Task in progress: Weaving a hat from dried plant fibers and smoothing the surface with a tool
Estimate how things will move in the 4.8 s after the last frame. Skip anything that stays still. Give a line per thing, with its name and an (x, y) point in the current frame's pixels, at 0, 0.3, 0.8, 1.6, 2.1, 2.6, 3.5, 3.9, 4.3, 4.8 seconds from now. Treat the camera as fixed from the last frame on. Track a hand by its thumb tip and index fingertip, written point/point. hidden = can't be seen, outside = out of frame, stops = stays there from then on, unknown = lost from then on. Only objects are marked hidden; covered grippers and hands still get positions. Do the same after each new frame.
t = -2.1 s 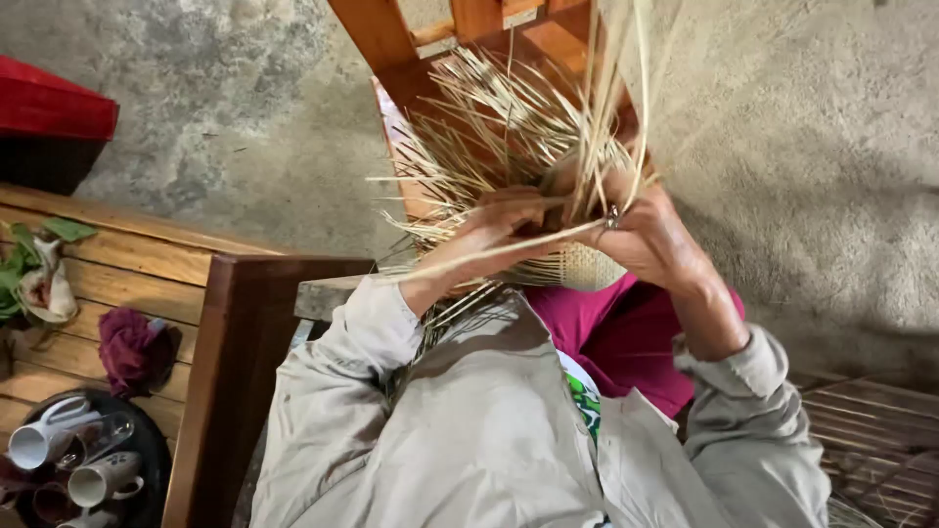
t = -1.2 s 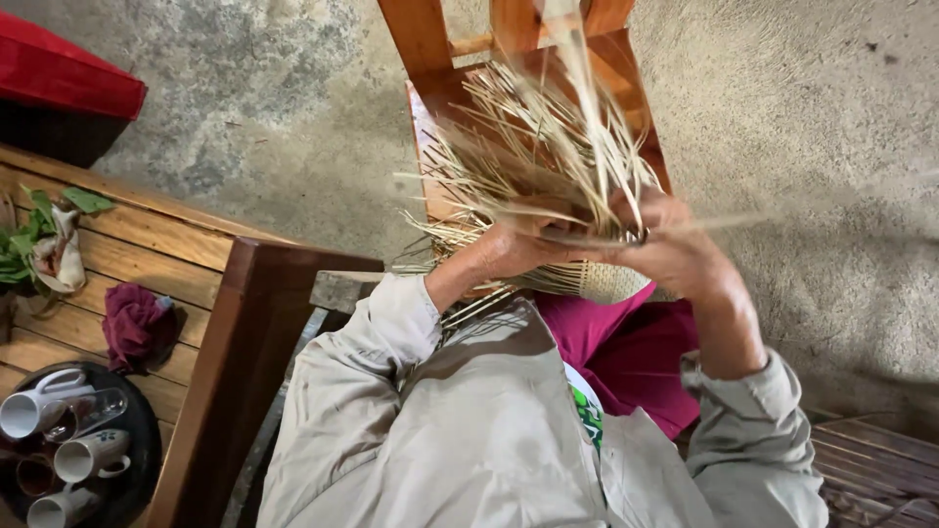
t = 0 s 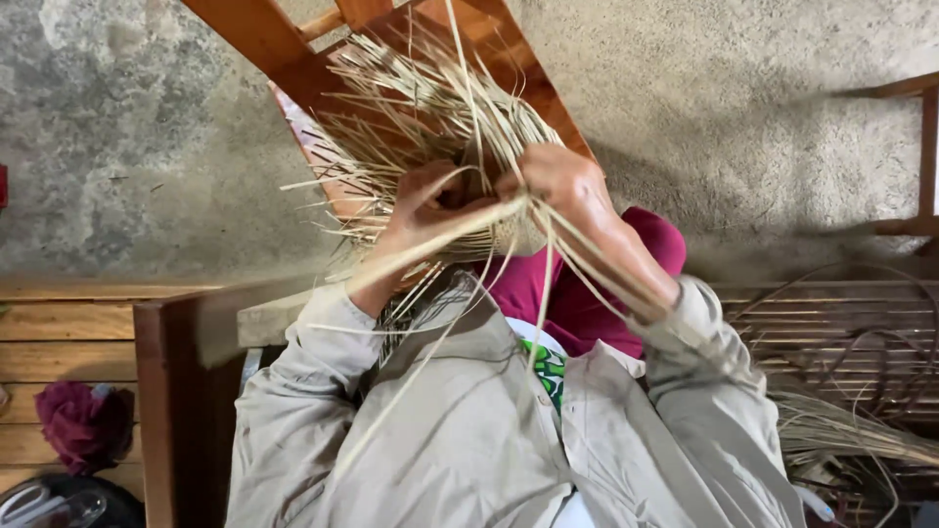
partly woven straw hat: (477, 183) (484, 182) (493, 175) (496, 174) (501, 172) (504, 173) (502, 172) (504, 170) (505, 169) (513, 173)
left hand: (484, 204)/(464, 198) (510, 201)/(477, 206) (505, 203)/(459, 183) (520, 200)/(490, 110) (525, 200)/(504, 122) (525, 198)/(505, 121) (528, 189)/(504, 97) (531, 190)/(482, 93) (538, 172)/(521, 145) (531, 175)/(526, 157)
right hand: (510, 204)/(514, 199) (509, 196)/(521, 196) (507, 163)/(513, 142) (522, 218)/(516, 213) (542, 196)/(555, 197) (526, 202)/(532, 205) (519, 182)/(520, 162) (522, 210)/(525, 212) (537, 166)/(530, 161) (503, 127)/(506, 125)

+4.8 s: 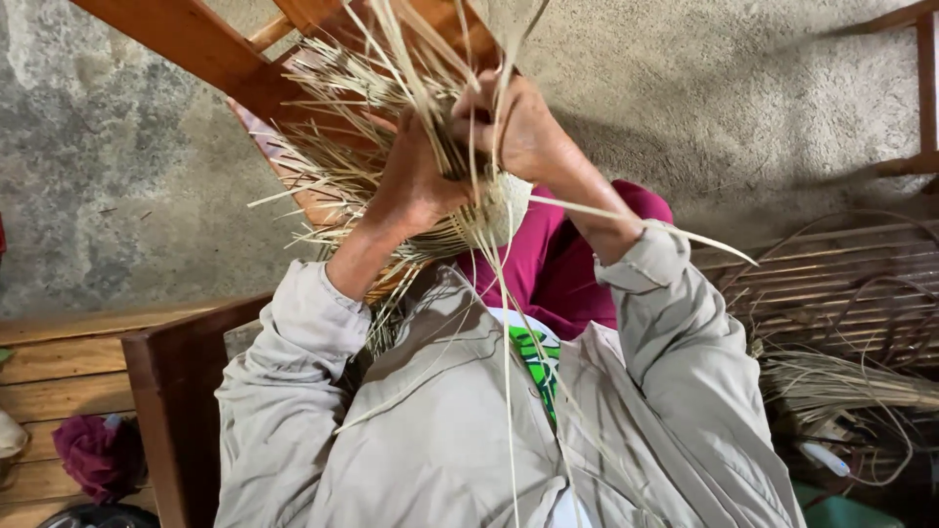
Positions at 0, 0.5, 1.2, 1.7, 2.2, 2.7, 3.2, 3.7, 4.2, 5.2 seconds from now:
left hand: (486, 170)/(477, 152) (482, 183)/(480, 128) (491, 167)/(434, 104) (487, 176)/(467, 110) (502, 187)/(474, 140) (490, 171)/(470, 129) (507, 183)/(462, 116) (493, 156)/(480, 134) (394, 48)/(403, 61) (415, 133)/(418, 120)
right hand: (456, 122)/(458, 120) (477, 149)/(482, 151) (468, 126)/(475, 131) (505, 188)/(506, 199) (504, 182)/(506, 185) (486, 167)/(497, 185) (508, 161)/(537, 161) (498, 185)/(490, 194) (516, 295)/(499, 298) (544, 168)/(533, 135)

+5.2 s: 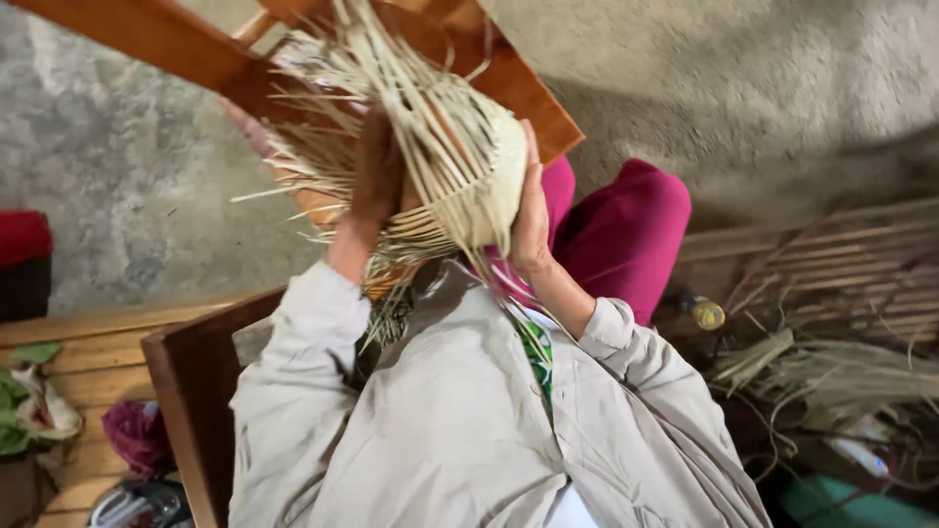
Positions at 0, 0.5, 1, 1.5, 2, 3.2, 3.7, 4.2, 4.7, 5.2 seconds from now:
partly woven straw hat: (448, 169) (450, 176) (440, 179) (439, 176) (444, 175) (419, 175) (415, 177) (399, 171) (411, 156) (413, 154)
left hand: (401, 124)/(405, 109) (383, 122)/(395, 119) (437, 247)/(399, 189) (414, 236)/(397, 225) (417, 219)/(395, 224) (403, 220)/(386, 222) (402, 215)/(382, 214) (383, 220)/(385, 214) (385, 215)/(388, 214) (366, 199)/(368, 200)
right hand: (534, 159)/(523, 122) (541, 172)/(529, 129) (502, 162)/(492, 129) (505, 160)/(484, 126) (512, 168)/(494, 129) (440, 213)/(433, 163) (394, 240)/(378, 213) (410, 229)/(386, 186) (400, 233)/(368, 205) (400, 226)/(378, 206)

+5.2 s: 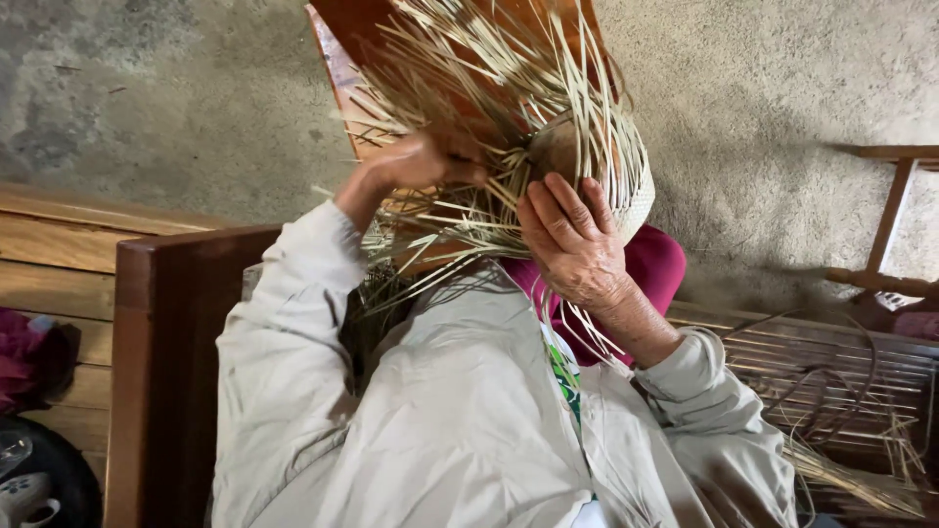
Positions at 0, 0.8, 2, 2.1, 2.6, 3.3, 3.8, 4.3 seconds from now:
left hand: (486, 187)/(481, 187) (529, 171)/(523, 125) (410, 96)/(429, 99) (498, 208)/(508, 181) (521, 247)/(525, 199) (507, 211)/(505, 217) (508, 162)/(505, 158) (496, 171)/(496, 186)

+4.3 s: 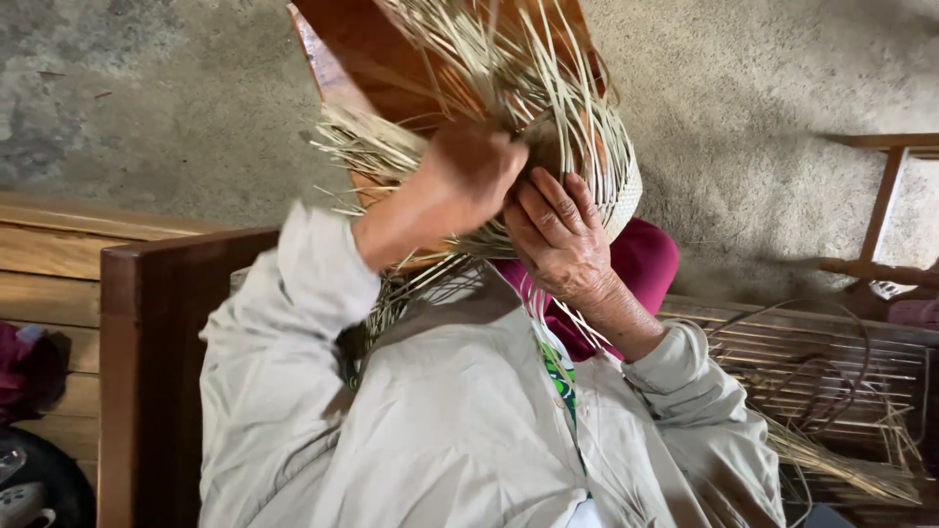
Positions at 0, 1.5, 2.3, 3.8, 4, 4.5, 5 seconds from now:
left hand: (482, 167)/(482, 182) (502, 167)/(500, 165) (494, 150)/(496, 148) (486, 140)/(490, 129) (487, 134)/(500, 114) (484, 143)/(492, 123) (491, 141)/(493, 103)
right hand: (507, 224)/(503, 205) (517, 161)/(506, 150) (442, 248)/(449, 230) (650, 208)/(658, 198) (616, 215)/(633, 198) (625, 188)/(621, 183) (633, 180)/(629, 191)

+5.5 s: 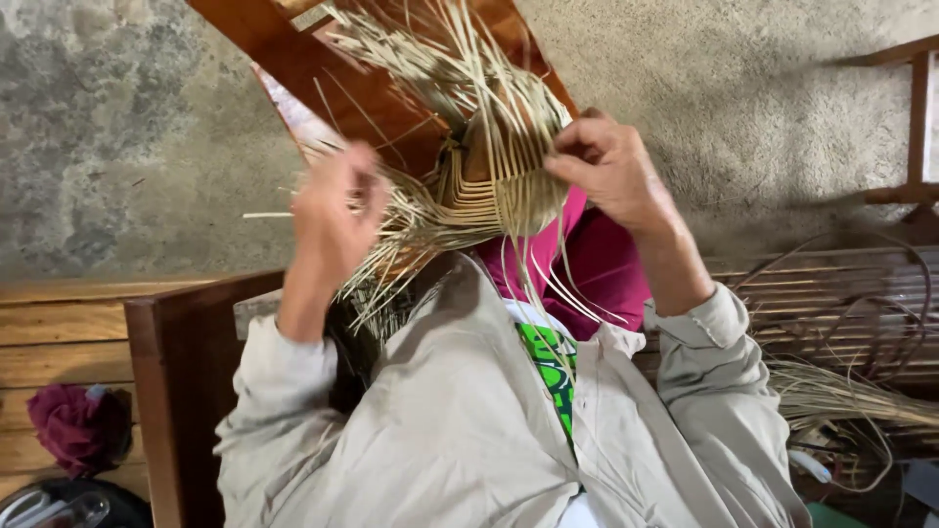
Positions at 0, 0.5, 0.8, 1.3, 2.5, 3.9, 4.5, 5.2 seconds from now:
partly woven straw hat: (496, 158) (518, 156) (519, 156) (507, 160) stops
left hand: (398, 192)/(384, 168) (547, 173)/(553, 166) (548, 156)/(544, 168) (459, 173)/(447, 162) (418, 180)/(458, 155) (484, 154)/(474, 154) (474, 184)/(456, 195) (472, 181)/(455, 177)
right hand: (540, 170)/(546, 156) (592, 171)/(621, 123) (549, 189)/(611, 120) (544, 191)/(585, 140) (563, 217)/(559, 186) (587, 162)/(557, 136) (585, 159)/(550, 129) (583, 160)/(578, 133)

